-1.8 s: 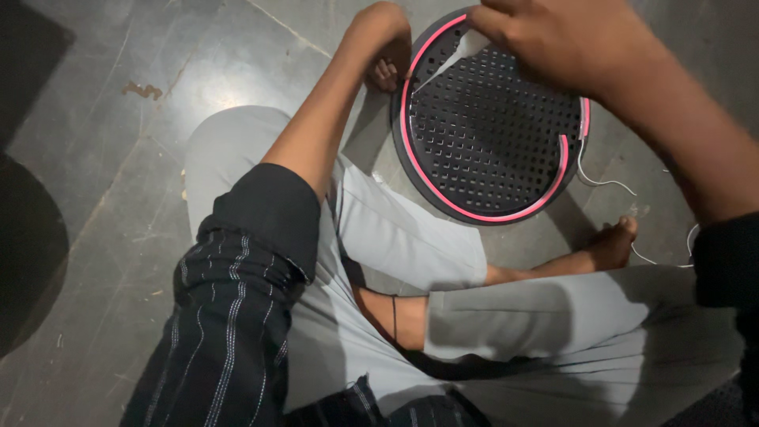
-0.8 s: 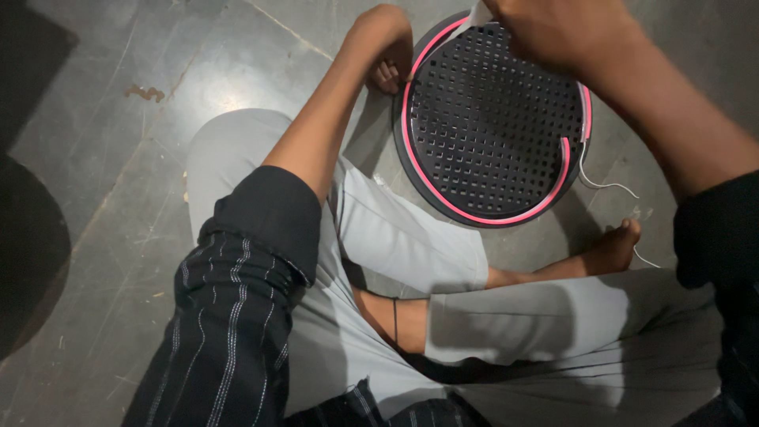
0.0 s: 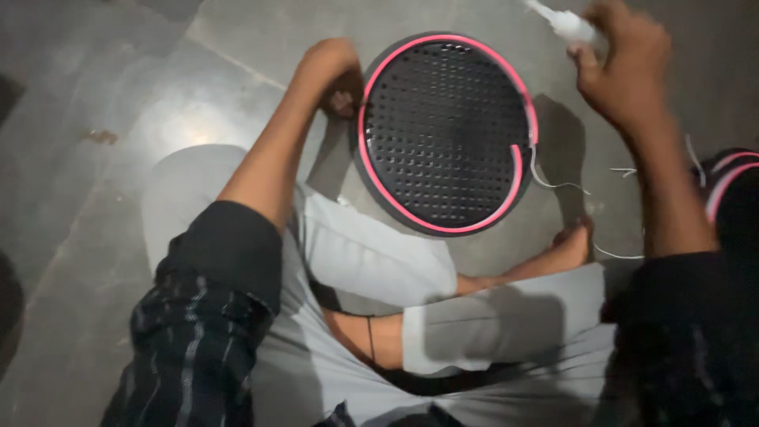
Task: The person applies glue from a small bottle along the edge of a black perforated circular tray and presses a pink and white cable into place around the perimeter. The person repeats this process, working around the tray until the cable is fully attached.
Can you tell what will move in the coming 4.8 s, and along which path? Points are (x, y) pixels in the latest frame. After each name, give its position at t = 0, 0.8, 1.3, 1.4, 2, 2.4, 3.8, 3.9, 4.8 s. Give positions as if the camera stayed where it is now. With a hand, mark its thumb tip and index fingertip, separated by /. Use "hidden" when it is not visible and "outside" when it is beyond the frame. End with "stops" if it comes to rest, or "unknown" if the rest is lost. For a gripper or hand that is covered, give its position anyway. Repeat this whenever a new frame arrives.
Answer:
black perforated circular tray: (446, 133) (448, 135) (450, 131) (445, 126) (448, 123) (449, 120) stops
pink and white cable: (362, 128) (364, 126) (367, 103) (363, 84) (371, 75) (371, 77) (381, 61) (381, 60) (379, 67)
small white glue bottle: (574, 27) (573, 97) (573, 97) (573, 97) (573, 97) (573, 97) (593, 68) (560, 54) (434, 78)
left hand: (361, 106)/(352, 98) (360, 105)/(343, 100) (369, 67)/(354, 56) (365, 53)/(356, 47) (339, 89)/(337, 87) (360, 103)/(353, 99) (367, 120)/(349, 97) stops
right hand: (579, 53)/(591, 32) (556, 123)/(569, 129) (522, 134)/(550, 149) (517, 140)/(541, 156) (375, 146)/(374, 134) (369, 146)/(367, 136) (566, 76)/(598, 52) (547, 74)/(570, 51) (461, 69)/(427, 52)

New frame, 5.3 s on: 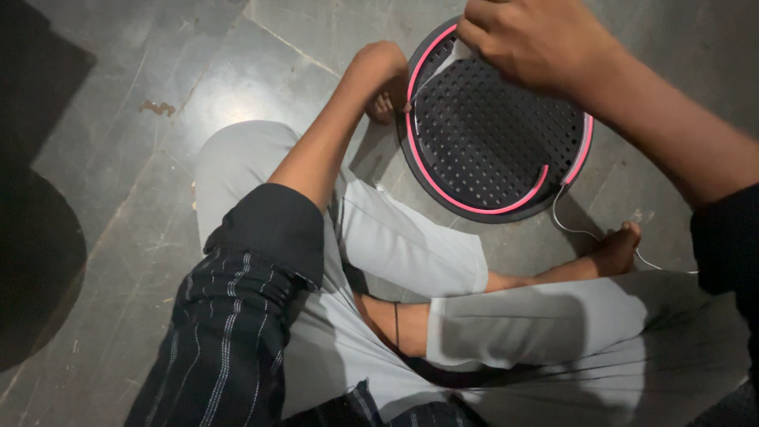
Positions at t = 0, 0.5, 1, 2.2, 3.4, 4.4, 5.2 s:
black perforated circular tray: (495, 119) (494, 121) (493, 117) (493, 117) (486, 99) stops
pink and white cable: (423, 59) (421, 64) (419, 61) (422, 55) (482, 6) outside outside
small white glue bottle: (466, 47) (468, 30) (495, 8) (636, 97) (636, 97) (636, 97) (571, 51)
left hand: (406, 115)/(387, 92) (403, 119)/(387, 96) (403, 118)/(387, 94) (398, 119)/(385, 104) (401, 61)/(393, 47) (395, 68)/(387, 46) (394, 66)/(389, 58)
right hand: (484, 41)/(486, 34) (495, 31)/(495, 16) (527, 6)/(528, 3) (619, 125)/(650, 114) (462, 173)/(466, 166) (468, 172)/(479, 174) (574, 74)/(576, 46)

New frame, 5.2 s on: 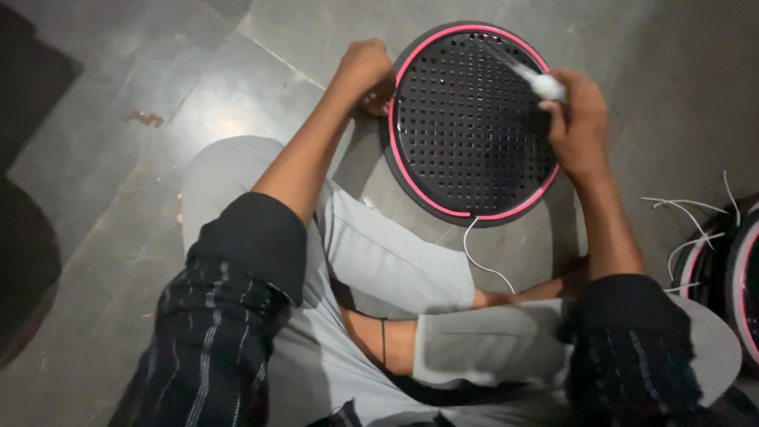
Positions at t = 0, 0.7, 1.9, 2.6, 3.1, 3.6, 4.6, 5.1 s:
pink and white cable: (467, 27) (461, 30) (457, 26) (470, 36) (481, 35) (483, 35) (535, 75) (526, 76)
small white glue bottle: (549, 88) (467, 66) (479, 23) (625, 109) (604, 132) stops
left hand: (382, 91)/(377, 82) (385, 89)/(380, 86) (383, 97)/(378, 93) (387, 99)/(370, 90) (393, 101)/(370, 95) (391, 104)/(374, 100) (383, 90)/(377, 68) (380, 97)/(375, 86)
right hand: (551, 107)/(554, 82) (490, 66)/(475, 54) (507, 30)/(502, 16) (611, 116)/(628, 101) (591, 141)/(623, 130) (532, 134)/(565, 128) (406, 173)/(404, 168) (399, 175)/(395, 169)

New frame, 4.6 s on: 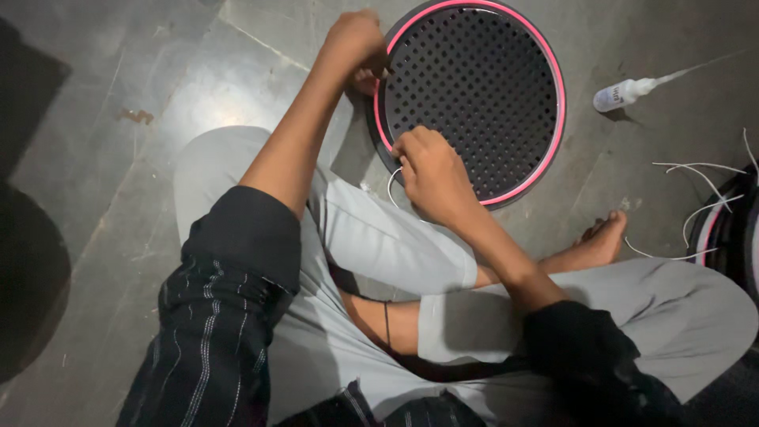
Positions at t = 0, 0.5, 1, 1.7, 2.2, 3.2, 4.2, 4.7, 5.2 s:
pink and white cable: (541, 40) (531, 42) (544, 47) (548, 45) (527, 16) (561, 103) (561, 83) (546, 48) (549, 48)
small white glue bottle: (620, 94) (620, 94) (620, 94) (614, 80) (495, 60) (461, 7) outside (618, 81) (603, 91)
left hand: (377, 68)/(370, 44) (375, 76)/(368, 64) (374, 80)/(364, 74) (371, 92)/(357, 79) (371, 83)/(363, 85) (374, 82)/(368, 92) (373, 85)/(367, 91) (370, 93)/(355, 94) (375, 104)/(363, 95)
right hand: (404, 159)/(402, 153) (398, 160)/(393, 154) (410, 156)/(410, 151) (593, 88)/(610, 71) (525, 95)/(500, 48) (483, 7)/outside outside (604, 87)/(638, 67) (577, 121)/(607, 121)

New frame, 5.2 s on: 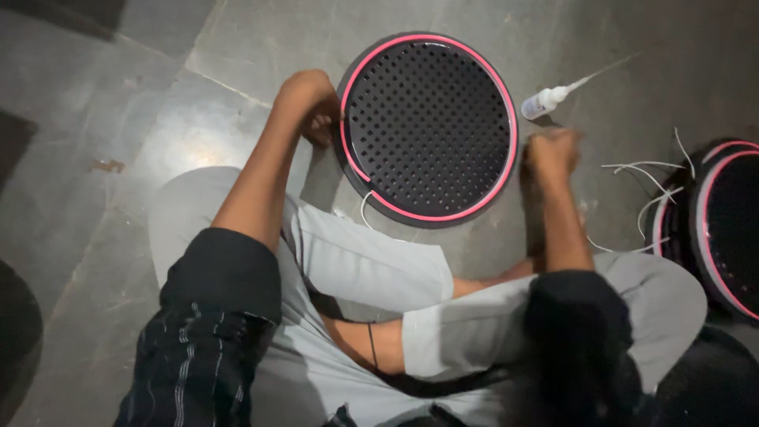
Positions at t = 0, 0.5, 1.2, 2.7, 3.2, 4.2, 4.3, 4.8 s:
pink and white cable: (489, 66) (506, 94) (497, 125) (518, 137) (516, 154) (514, 131) stops
small white glue bottle: (543, 102) (543, 102) (543, 102) (541, 94) (446, 91) (409, 52) (407, 51) (415, 33)
left hand: (341, 130)/(328, 124) (354, 82)/(334, 66) (328, 100)/(326, 101) (339, 107)/(332, 102) (342, 102)/(332, 83) (334, 105)/(325, 102) stops
right hand: (525, 128)/(552, 125) (483, 157)/(517, 165) (356, 129)/(349, 122) (525, 93)/(538, 78) (455, 102)/(449, 81) (430, 44)/(430, 40) (431, 42)/(430, 39) (443, 27)/(441, 27)

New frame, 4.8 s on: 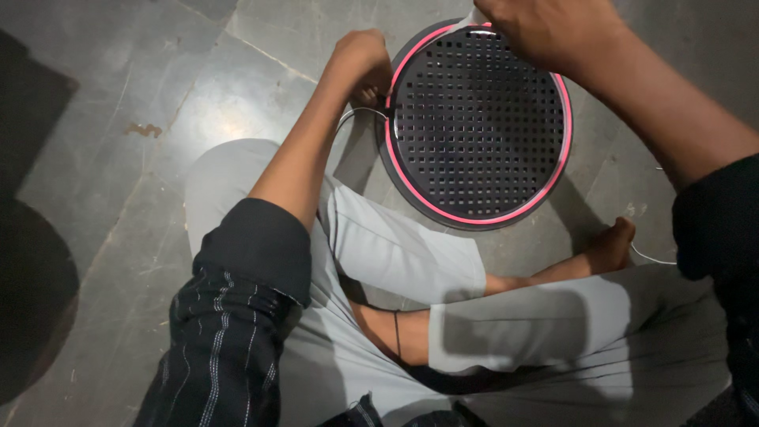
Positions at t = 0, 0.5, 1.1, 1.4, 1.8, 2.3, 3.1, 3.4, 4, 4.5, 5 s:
black perforated circular tray: (476, 125) (474, 126) (474, 135) (480, 140) (478, 142) (479, 137) (479, 137) (481, 138) (478, 133) (468, 142) (473, 139)
pink and white cable: (568, 134) (566, 134) (565, 154) (575, 158) (576, 161) (578, 154) (580, 147) (582, 147) (582, 131) (532, 212) (551, 200)
small white glue bottle: (479, 15) (504, 8) (635, 91) (617, 105) (616, 116) stops
left hand: (376, 90)/(367, 87) (378, 93)/(368, 88) (377, 100)/(367, 86) (386, 101)/(377, 97) (385, 102)/(377, 97) (386, 100)/(378, 94) (388, 102)/(379, 99) (389, 103)/(377, 98) (390, 102)/(381, 99) (394, 72)/(389, 61) (397, 73)/(391, 58)
right hand: (510, 11)/(508, 10) (524, 22)/(529, 10) (606, 93)/(631, 83) (595, 106)/(621, 99) (593, 120)/(620, 111) (545, 167)/(580, 168) (519, 182)/(576, 161) (519, 182)/(576, 162) (514, 166)/(584, 134) (491, 198)/(561, 177) (595, 141)/(645, 133)

